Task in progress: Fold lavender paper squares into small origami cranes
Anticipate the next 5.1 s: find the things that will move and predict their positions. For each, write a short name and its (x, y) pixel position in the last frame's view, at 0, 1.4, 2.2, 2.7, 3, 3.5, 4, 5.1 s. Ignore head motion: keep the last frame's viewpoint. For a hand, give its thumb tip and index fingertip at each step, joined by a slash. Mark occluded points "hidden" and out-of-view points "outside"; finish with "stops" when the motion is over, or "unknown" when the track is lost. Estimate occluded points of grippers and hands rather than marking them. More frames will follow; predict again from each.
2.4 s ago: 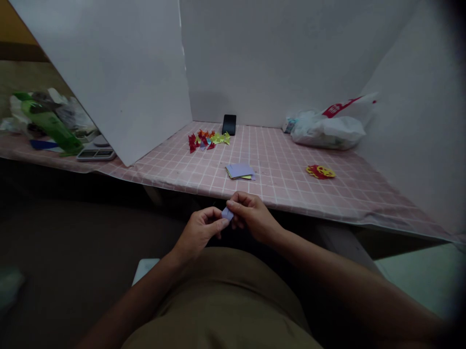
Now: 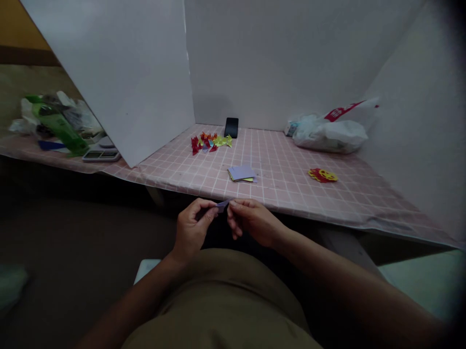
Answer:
folded lavender origami paper: (222, 206) (226, 207) (225, 211) (229, 212) (228, 212) (225, 205) (222, 214) (224, 221)
left hand: (218, 209)/(218, 210) (229, 214)/(226, 209) (226, 211)/(226, 217) (231, 216)/(230, 223) (229, 216)/(230, 221) (221, 208)/(222, 208) (224, 210)/(222, 219) (224, 211)/(222, 220)
right hand: (227, 204)/(230, 217) (227, 213)/(231, 217) (226, 209)/(232, 216) (230, 200)/(234, 217) (227, 208)/(232, 217) (231, 207)/(229, 213) (231, 202)/(226, 211) (223, 214)/(229, 222)

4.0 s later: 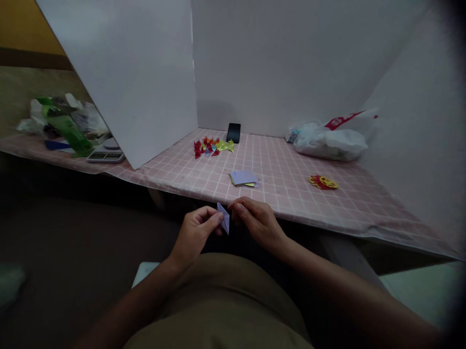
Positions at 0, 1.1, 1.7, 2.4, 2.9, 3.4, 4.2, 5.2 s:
folded lavender origami paper: (224, 218) (226, 225) (227, 230) (230, 227) (231, 227) (230, 234) (235, 219) (228, 215)
left hand: (226, 214)/(224, 223) (226, 214)/(224, 224) (228, 218)/(224, 227) (229, 219)/(226, 230) (232, 220)/(227, 231) (234, 224)/(229, 233) (234, 224)/(237, 221) (231, 216)/(229, 218)
right hand: (233, 206)/(227, 214) (225, 218)/(231, 226) (227, 215)/(231, 223) (229, 212)/(233, 220) (228, 213)/(232, 222) (226, 214)/(231, 222) (236, 204)/(244, 214) (229, 210)/(233, 219)

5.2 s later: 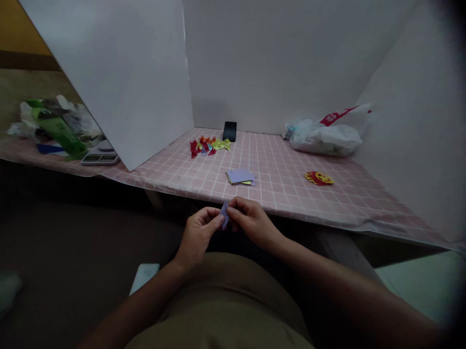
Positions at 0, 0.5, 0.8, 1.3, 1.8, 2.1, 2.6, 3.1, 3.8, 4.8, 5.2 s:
folded lavender origami paper: (224, 214) (220, 210) (221, 212) (221, 212) (222, 211) (224, 211) (224, 213) (227, 210) (227, 203) (229, 204) (232, 202)
left hand: (227, 216)/(226, 217) (221, 212)/(221, 213) (222, 213)/(222, 218) (222, 213)/(222, 218) (222, 211)/(221, 218) (225, 213)/(224, 218) (227, 212)/(224, 215) (232, 210)/(225, 215) (233, 204)/(227, 204) (229, 198)/(232, 200) (238, 202)/(238, 200)
right hand: (225, 209)/(229, 219) (220, 217)/(225, 217) (224, 210)/(227, 218) (223, 213)/(227, 217) (223, 214)/(227, 214) (228, 205)/(230, 214) (231, 208)/(231, 210) (233, 207)/(230, 213) (237, 205)/(228, 209) (235, 213)/(229, 216) (232, 211)/(230, 214)

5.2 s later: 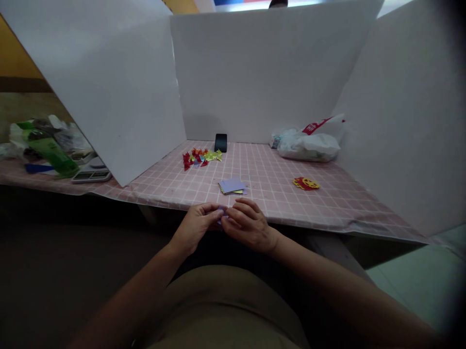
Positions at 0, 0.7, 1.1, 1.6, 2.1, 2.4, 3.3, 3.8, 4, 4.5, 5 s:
folded lavender origami paper: (223, 213) (222, 210) (226, 203) (223, 205) (224, 206) (226, 208) (228, 215) (229, 217) (229, 219) (229, 221) (228, 223)
left hand: (229, 213)/(229, 210) (229, 202)/(227, 201) (232, 200)/(230, 199) (229, 199)/(228, 198) (221, 198)/(225, 197) (227, 203)/(231, 201) (227, 206)/(229, 207) (228, 207)/(229, 209) (228, 208)/(228, 210) (229, 209)/(229, 211) (230, 211)/(228, 214)
right hand: (224, 222)/(222, 225) (229, 217)/(220, 218) (228, 216)/(219, 218) (229, 215)/(222, 218) (228, 210)/(227, 212) (228, 202)/(227, 206) (226, 209)/(230, 212) (227, 210)/(232, 214) (227, 211)/(232, 216) (227, 211)/(232, 217) (227, 213)/(231, 219)

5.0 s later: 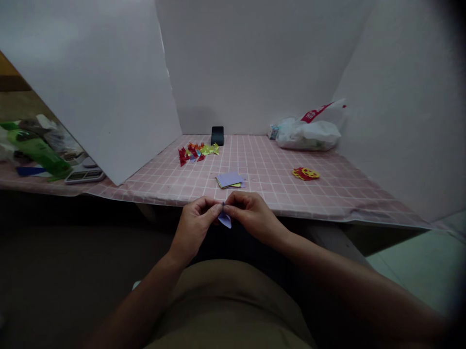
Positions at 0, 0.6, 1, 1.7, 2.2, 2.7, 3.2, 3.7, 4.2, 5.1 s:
folded lavender origami paper: (224, 218) (223, 219) (225, 218) (224, 218) (222, 212) (215, 205) (218, 205) stops
left hand: (226, 206)/(224, 209) (225, 206)/(224, 209) (228, 210)/(226, 210) (225, 208)/(221, 211) (218, 202)/(216, 207) (210, 201)/(207, 204) (210, 202)/(206, 206) (213, 204)/(209, 208) (218, 211)/(211, 207) (220, 210)/(212, 209)
right hand: (222, 208)/(227, 214) (222, 208)/(228, 217) (224, 207)/(232, 219) (223, 212)/(225, 216) (223, 201)/(226, 212) (218, 211)/(219, 212) (219, 209)/(218, 207) (223, 207)/(227, 214) (228, 203)/(228, 202) (218, 206)/(223, 205)

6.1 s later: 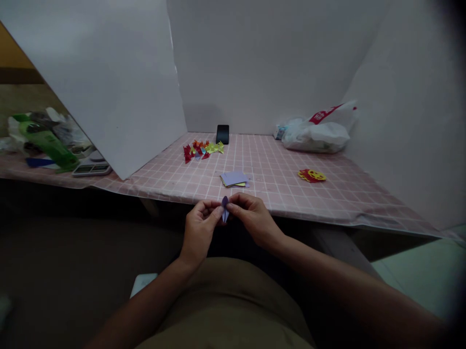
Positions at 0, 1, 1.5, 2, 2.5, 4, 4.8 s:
folded lavender origami paper: (225, 209) (224, 212) (224, 213) (225, 215) (226, 216) (229, 223) (225, 221)
left hand: (225, 207)/(223, 206) (226, 209)/(222, 205) (223, 206)/(223, 209) (225, 208)/(223, 210) (225, 206)/(224, 211) (229, 214)/(227, 218) (227, 211)/(224, 216)
right hand: (223, 205)/(224, 208) (224, 205)/(224, 213) (224, 203)/(226, 215) (225, 204)/(226, 215) (225, 204)/(227, 215) (228, 203)/(236, 213) (225, 207)/(229, 213)

